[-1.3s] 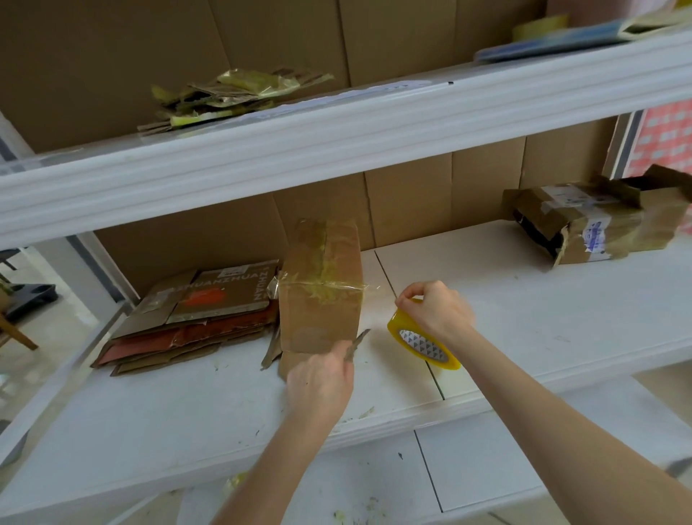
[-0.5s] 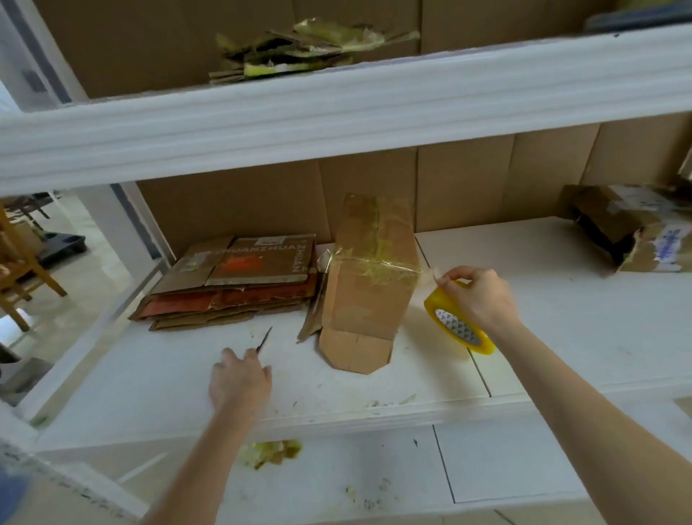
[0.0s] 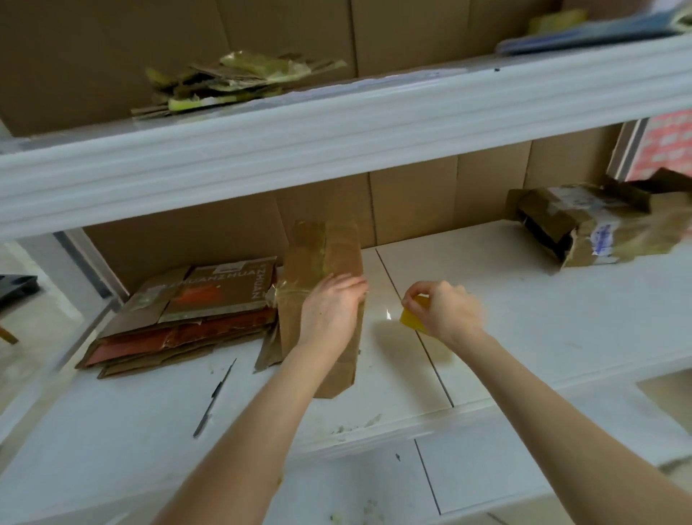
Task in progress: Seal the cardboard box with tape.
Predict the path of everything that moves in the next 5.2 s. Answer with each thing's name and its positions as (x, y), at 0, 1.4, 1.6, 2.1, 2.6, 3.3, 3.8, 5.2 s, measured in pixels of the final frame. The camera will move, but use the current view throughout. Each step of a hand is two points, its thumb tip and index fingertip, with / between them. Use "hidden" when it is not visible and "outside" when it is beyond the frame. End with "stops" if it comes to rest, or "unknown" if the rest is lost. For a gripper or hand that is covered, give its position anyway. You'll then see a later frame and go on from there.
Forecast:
taped brown cardboard box: (318, 284) (318, 284) (318, 284) (320, 295) (320, 310) stops
yellow tape roll: (416, 317) (439, 319) (450, 327) (457, 331) stops
left hand: (357, 290)/(368, 276) (425, 283)/(405, 294) (351, 297)/(356, 291) (296, 286)/(278, 261) (313, 294)/(273, 279) (283, 314)/(274, 297) (281, 328)/(273, 303) (278, 300)/(274, 291)
right hand: (407, 295)/(407, 300) (433, 315)/(430, 293) (428, 361)/(424, 342) (328, 307)/(358, 269) (329, 298)/(361, 277) (340, 310)/(348, 282) (359, 316)/(359, 286) (345, 299)/(349, 279)

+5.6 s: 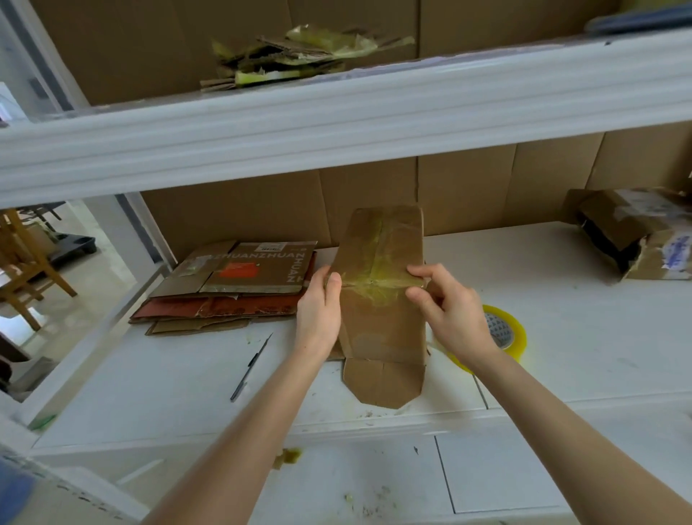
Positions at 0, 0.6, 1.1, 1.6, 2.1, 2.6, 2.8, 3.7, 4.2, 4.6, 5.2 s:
taped brown cardboard box: (379, 298) (418, 292) (406, 288) (397, 256) (410, 292) (384, 309) (378, 314) (365, 302) stops
yellow tape roll: (497, 336) (497, 336) (497, 336) (497, 336) (497, 336) (497, 336) (497, 336) (498, 303) (459, 262) (424, 300) (414, 386)
left hand: (332, 273)/(328, 261) (449, 296)/(385, 260) (413, 312)/(365, 259) (330, 206)/(300, 169) (383, 233)/(354, 212) (374, 269)/(343, 248) (377, 298)/(346, 263) (391, 325)/(362, 275) (413, 247)/(390, 217) (364, 213)/(365, 233) (270, 286)/(276, 298)
right hand: (412, 283)/(405, 274) (481, 299)/(480, 291) (414, 222)/(425, 219) (485, 198)/(496, 195) (413, 298)/(430, 280) (410, 293)/(428, 261) (402, 303)/(419, 269) (487, 309)/(496, 296) (439, 261)/(453, 241) (412, 314)/(408, 296) (412, 368)/(406, 364)

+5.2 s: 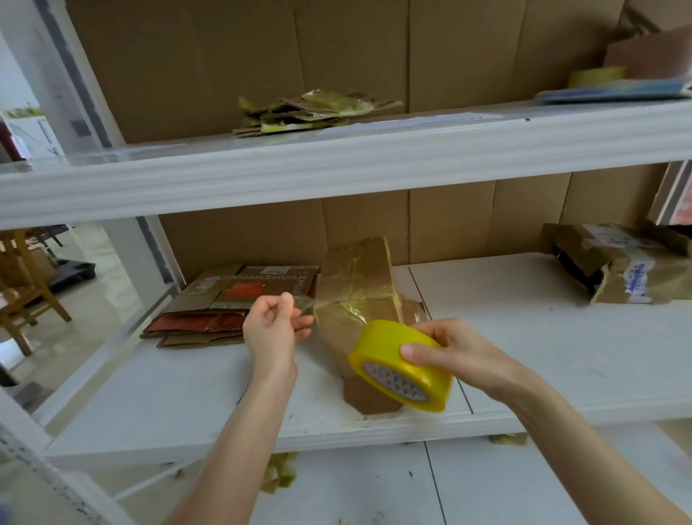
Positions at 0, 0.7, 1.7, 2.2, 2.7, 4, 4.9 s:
yellow tape roll: (401, 366) (437, 313) (423, 294) (428, 303) (429, 320) (439, 329) (439, 324)
left hand: (281, 295)/(287, 304) (258, 301)/(267, 307) (314, 300)/(321, 306) (324, 297)/(323, 302) (316, 302)/(320, 292) (366, 316)/(382, 293) (365, 312)/(373, 279)
right hand: (399, 351)/(395, 355) (417, 305)/(432, 297) (414, 287)/(433, 282) (415, 296)/(430, 291) (407, 307)/(422, 313) (426, 310)/(429, 306) (427, 306)/(432, 305)

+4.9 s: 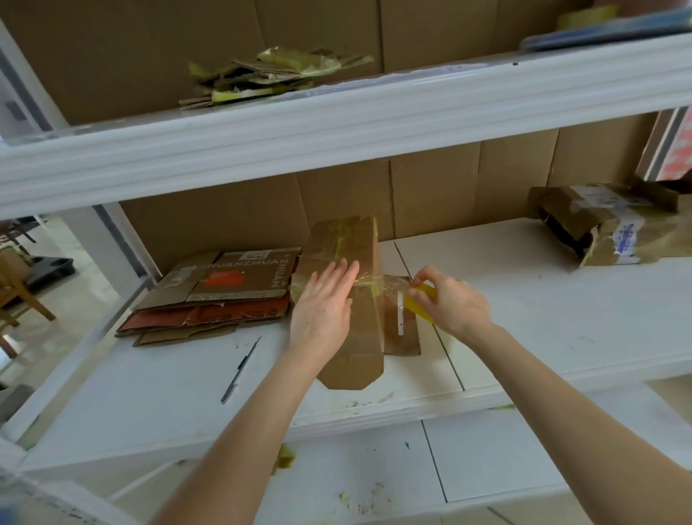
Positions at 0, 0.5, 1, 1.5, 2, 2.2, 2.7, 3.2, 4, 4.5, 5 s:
yellow tape roll: (425, 303) (422, 317) (429, 312) (433, 299) (433, 298) (433, 297) (450, 317) (422, 311) (429, 321) (452, 322) (478, 316)
thin utility knife: (240, 370) (248, 351) (313, 304) (390, 289) (395, 297) (397, 300) (402, 306) (255, 319) (229, 372) stops
left hand: (347, 296)/(353, 261) (248, 362)/(236, 353) (309, 317)/(309, 302) (371, 301)/(380, 281) (370, 303)/(385, 286) (372, 301)/(384, 291) (385, 314)/(395, 302) (249, 331)/(249, 312) (413, 286)/(411, 278) (425, 293)/(432, 286) (403, 278)/(402, 277)
right hand: (412, 285)/(417, 283) (400, 286)/(408, 288) (410, 277)/(414, 282) (413, 270)/(417, 275) (413, 269)/(416, 274) (413, 271)/(415, 276) (439, 272)/(439, 279) (419, 270)/(418, 276) (417, 287)/(419, 289) (429, 312)/(446, 265) (443, 330)/(445, 300)

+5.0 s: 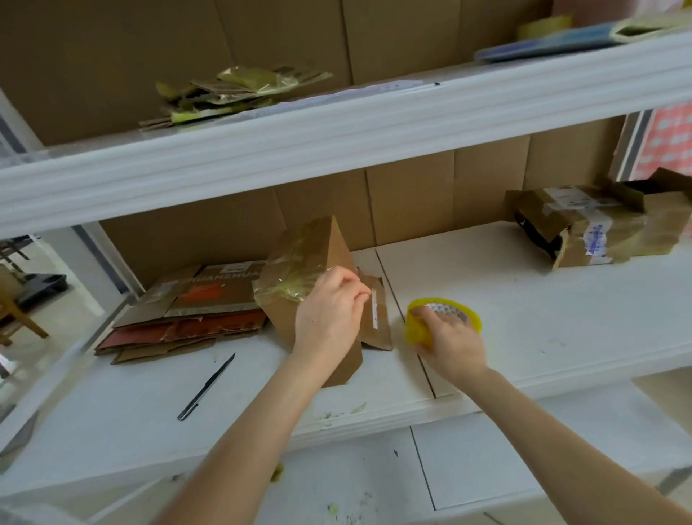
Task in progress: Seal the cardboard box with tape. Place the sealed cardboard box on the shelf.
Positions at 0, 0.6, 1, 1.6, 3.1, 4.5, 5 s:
taped brown cardboard box: (303, 284) (294, 290) (303, 302) (313, 305) (304, 296) (465, 216) (508, 201)
yellow tape roll: (443, 323) (431, 335) stops
left hand: (364, 289)/(364, 288) (291, 291)/(250, 277) (312, 308)/(267, 287) (267, 311)/(273, 295) (285, 296)/(261, 273) (412, 247)/(418, 226) (489, 193)/(487, 200)
right hand: (412, 338)/(414, 308) (299, 290)/(333, 256) (309, 306)/(353, 292) (350, 292)/(350, 292) (317, 284)/(339, 257) (492, 216)/(500, 204) (584, 201)/(571, 191)

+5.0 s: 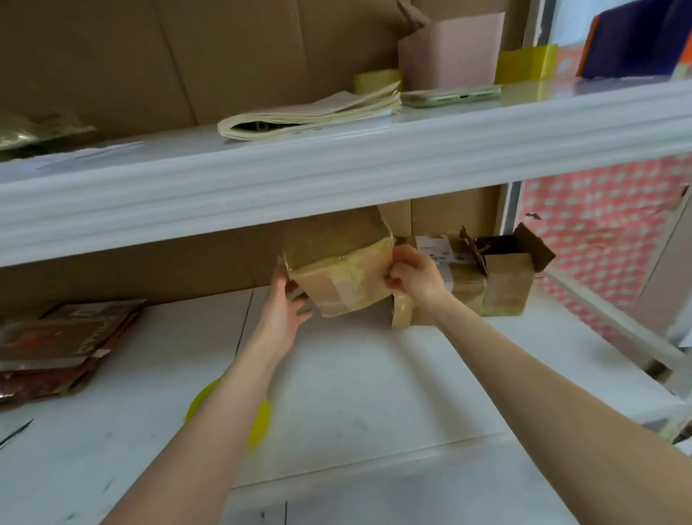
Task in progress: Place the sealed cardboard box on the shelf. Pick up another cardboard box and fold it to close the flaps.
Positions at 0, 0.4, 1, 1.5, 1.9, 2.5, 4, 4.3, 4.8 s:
taped brown cardboard box: (339, 260) (346, 255) (354, 280) (357, 279) (368, 266) stops
thin utility knife: (13, 435) (13, 435) (13, 435) (13, 435) (13, 435) (13, 435) outside outside outside
left hand: (280, 261)/(299, 263) (313, 281)/(306, 253) (343, 311)/(327, 288) (363, 337)/(338, 323) (296, 370)/(271, 337) (95, 409)/(82, 368) outside/(2, 435) outside outside
right hand: (394, 271)/(381, 259) (393, 242)/(384, 253) (422, 311)/(410, 303) (414, 316)/(410, 297) (334, 351)/(331, 323) (118, 387)/(129, 353) (25, 386)/(48, 367) outside/(26, 386) (41, 363)/(52, 364)

